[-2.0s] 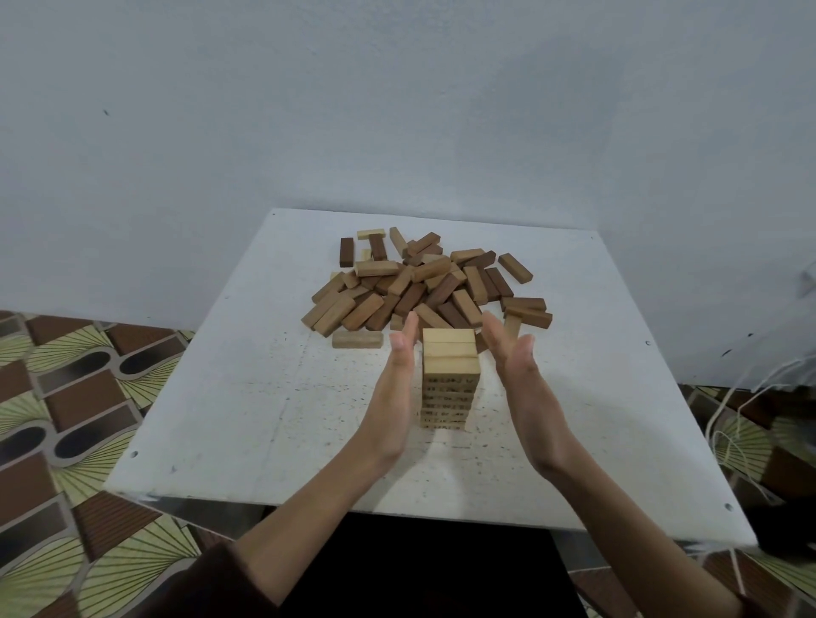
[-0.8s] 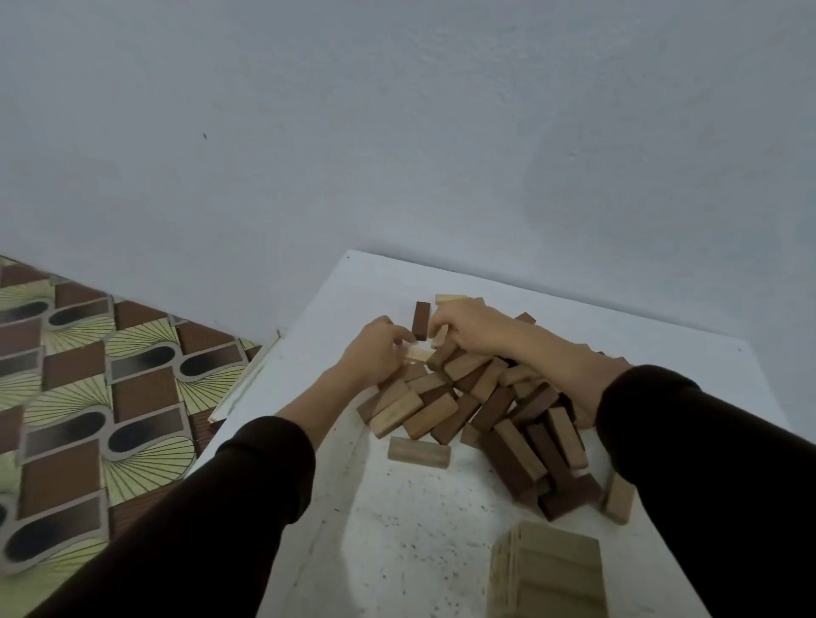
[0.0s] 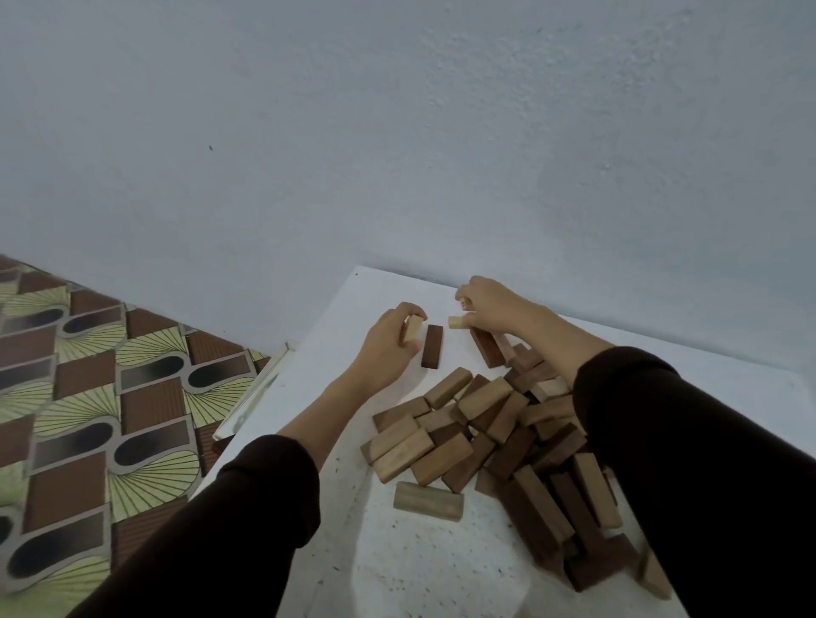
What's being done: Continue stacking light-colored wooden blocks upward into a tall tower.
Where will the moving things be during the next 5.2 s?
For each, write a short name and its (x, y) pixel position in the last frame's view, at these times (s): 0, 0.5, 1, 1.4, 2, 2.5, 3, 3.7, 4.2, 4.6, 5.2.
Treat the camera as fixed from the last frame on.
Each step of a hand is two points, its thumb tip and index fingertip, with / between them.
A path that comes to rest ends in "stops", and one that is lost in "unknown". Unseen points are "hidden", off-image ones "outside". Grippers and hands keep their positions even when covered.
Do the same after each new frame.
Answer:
light wooden block: (412, 329) (423, 305) (431, 387) (398, 469) (363, 558) (361, 576) (362, 574) (345, 573) outside outside outside
light wooden block: (460, 321) (458, 312) (465, 392) (425, 478) (381, 572) (382, 579) (382, 578) (373, 581) outside outside outside
light wooden block: hidden hidden (521, 370) outside (411, 583) (401, 585) (401, 583) (398, 588) outside outside outside
left hand: (414, 338)/(424, 316) (451, 307)/(434, 299) (469, 411)/(460, 373) (372, 565)/(375, 578) (391, 587)/(378, 507) outside/(391, 524) outside/(387, 519) outside/(362, 498) outside/(586, 563) outside/(599, 549) outside/(594, 555)
right hand: (462, 316)/(462, 305) (440, 310)/(464, 312) (482, 390)/(490, 386) outside/(342, 589) (426, 577)/(419, 539) (377, 602)/(397, 511) (380, 606)/(386, 520) (393, 601)/(366, 486) outside/(574, 575) outside/(615, 597) outside

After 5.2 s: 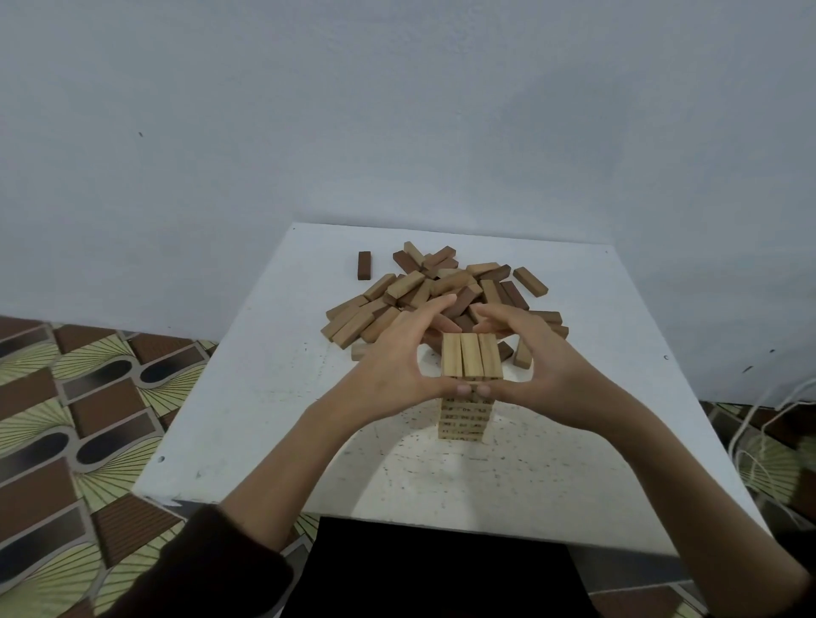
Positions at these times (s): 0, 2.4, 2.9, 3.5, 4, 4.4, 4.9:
tower of light wooden blocks: (465, 408) (468, 393) stops
left hand: (469, 387)/(456, 295) (450, 344)/(451, 317) (480, 393)/(443, 302) (480, 386)/(448, 301) (491, 390)/(444, 304) (430, 337)/(452, 319) (449, 337)/(453, 312)
right hand: (468, 384)/(472, 305) (504, 344)/(482, 313) (472, 396)/(492, 309) (471, 389)/(483, 308) (468, 392)/(480, 306) (517, 334)/(487, 315) (512, 340)/(481, 316)

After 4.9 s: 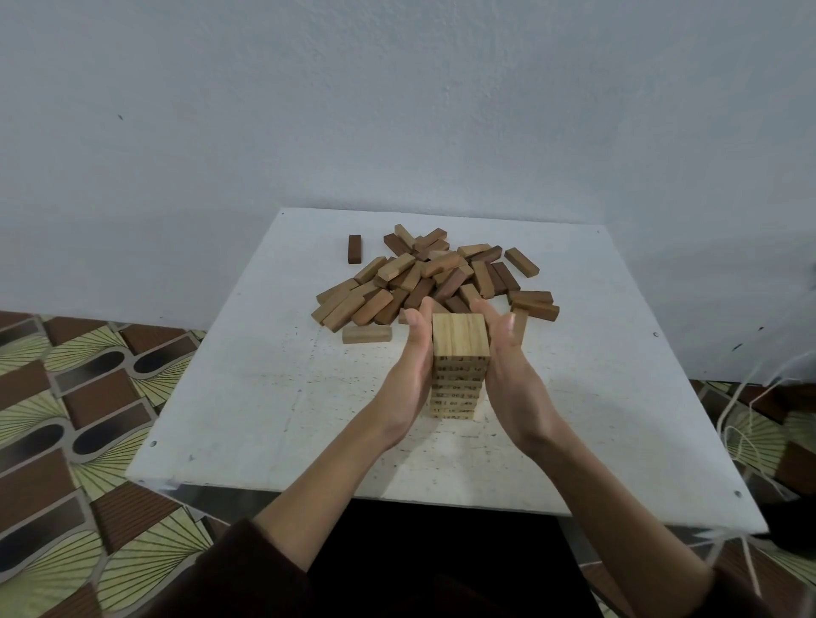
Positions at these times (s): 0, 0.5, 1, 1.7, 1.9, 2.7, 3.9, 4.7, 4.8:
light wooden block: hidden hidden hidden hidden hidden hidden (377, 248) (335, 321) (331, 329)
light wooden block: hidden hidden hidden hidden (401, 285) hidden (389, 238) (357, 304) (353, 313)
light wooden block: hidden hidden hidden hidden hidden (417, 231) (468, 212) (334, 311) (313, 366)
left hand: (435, 311)/(443, 291) (382, 296)/(407, 290) (394, 308)/(393, 289) (393, 277)/(402, 276) (373, 273)/(375, 276) (400, 279)/(388, 262) (388, 253)/(381, 249) (360, 333)/(341, 325) (337, 334)/(336, 330)
right hand: (500, 315)/(470, 294) (529, 283)/(492, 278) (410, 304)/(398, 291) (428, 277)/(407, 282) (425, 271)/(419, 280) (417, 237)/(413, 230) (471, 216)/(459, 211) (339, 293)/(316, 277) (319, 344)/(301, 333)

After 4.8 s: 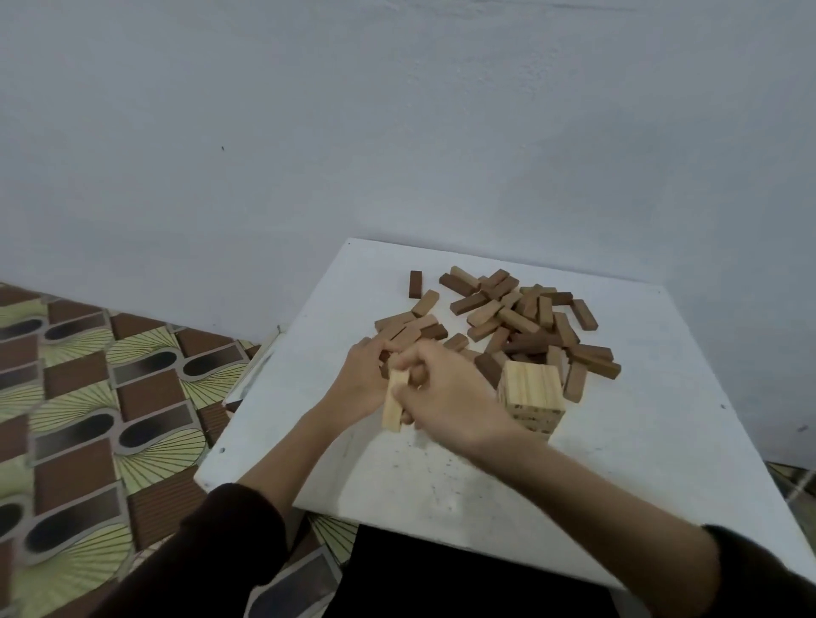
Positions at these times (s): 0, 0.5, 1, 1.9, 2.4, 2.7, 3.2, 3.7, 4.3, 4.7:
light wooden block: (398, 362) (375, 390) (389, 392) (391, 389) (394, 389) (395, 390) (394, 389) (366, 354) (505, 315) (535, 359)
light wooden block: (415, 348) (390, 393) (400, 398) (401, 399) (395, 400) (396, 400) (396, 400) (369, 364) (507, 329) (536, 371)
light wooden block: (395, 399) (408, 413) (400, 413) (393, 412) (398, 411) (397, 412) (398, 412) (371, 374) (509, 345) (536, 385)
left hand: (403, 367)/(404, 363) (390, 400)/(377, 373) (402, 420)/(387, 367) (394, 419)/(387, 358) (399, 417)/(389, 359) (399, 416)/(390, 360) (401, 417)/(387, 357) (378, 386)/(360, 321) (512, 360)/(496, 267) (544, 400)/(529, 301)
right hand: (402, 379)/(387, 366) (420, 396)/(425, 384) (411, 415)/(413, 385) (403, 419)/(405, 375) (403, 418)/(408, 376) (402, 418)/(408, 377) (403, 417)/(409, 377) (390, 383)/(373, 334) (518, 355)/(507, 288) (546, 396)/(539, 335)

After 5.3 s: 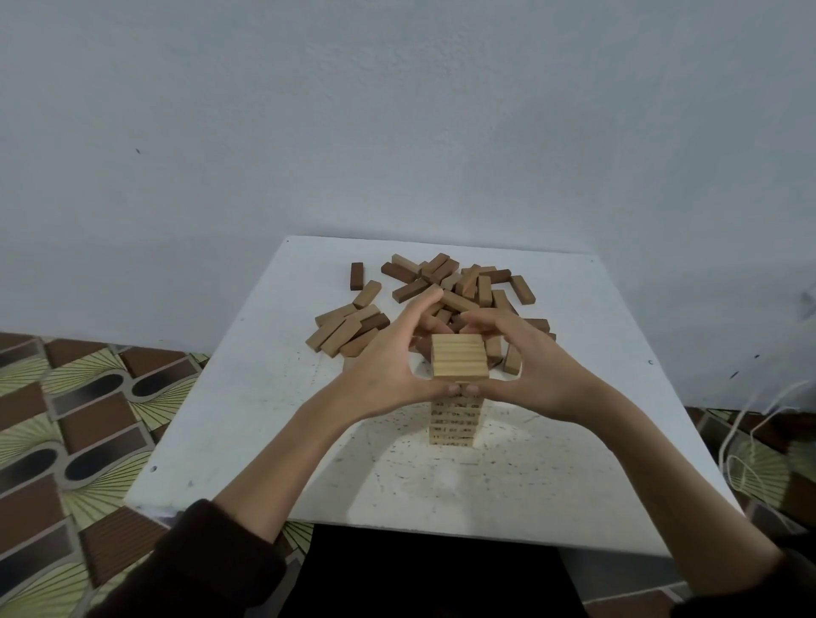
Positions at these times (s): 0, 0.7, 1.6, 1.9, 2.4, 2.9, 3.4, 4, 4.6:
left hand: (463, 388)/(446, 290) (471, 401)/(424, 312) (463, 400)/(429, 323) (485, 397)/(425, 308) (468, 389)/(433, 298) (467, 389)/(434, 296) (430, 355)/(430, 320) (432, 354)/(435, 318) (445, 354)/(430, 326)
right hand: (463, 386)/(456, 318) (445, 381)/(477, 317) (452, 374)/(476, 323) (447, 389)/(481, 316) (457, 386)/(468, 308) (454, 386)/(466, 308) (491, 340)/(460, 343) (497, 350)/(475, 324) (464, 377)/(474, 327)

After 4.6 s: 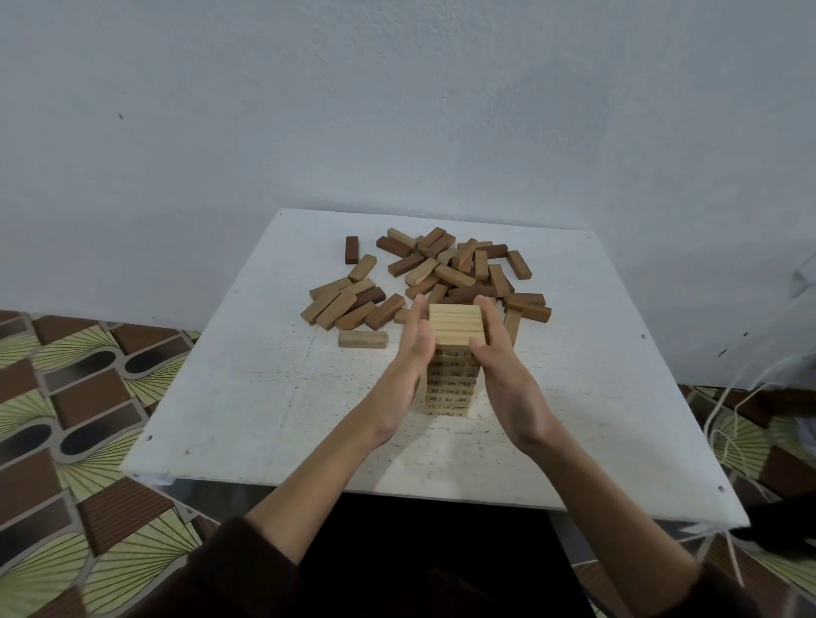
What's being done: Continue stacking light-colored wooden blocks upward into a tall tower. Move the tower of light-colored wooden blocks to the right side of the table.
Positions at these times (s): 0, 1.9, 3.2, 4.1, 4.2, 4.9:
tower of light wooden blocks: (453, 361) (453, 361) (453, 360) (604, 343) (616, 332) (614, 278)
left hand: (442, 320)/(427, 297) (413, 303)/(434, 286) (440, 414)/(441, 341) (588, 391)/(581, 328) (601, 375)/(587, 315) (593, 319)/(570, 275)
right hand: (460, 345)/(471, 297) (497, 307)/(463, 294) (445, 417)/(456, 338) (586, 397)/(589, 335) (598, 384)/(599, 327) (598, 325)/(601, 279)

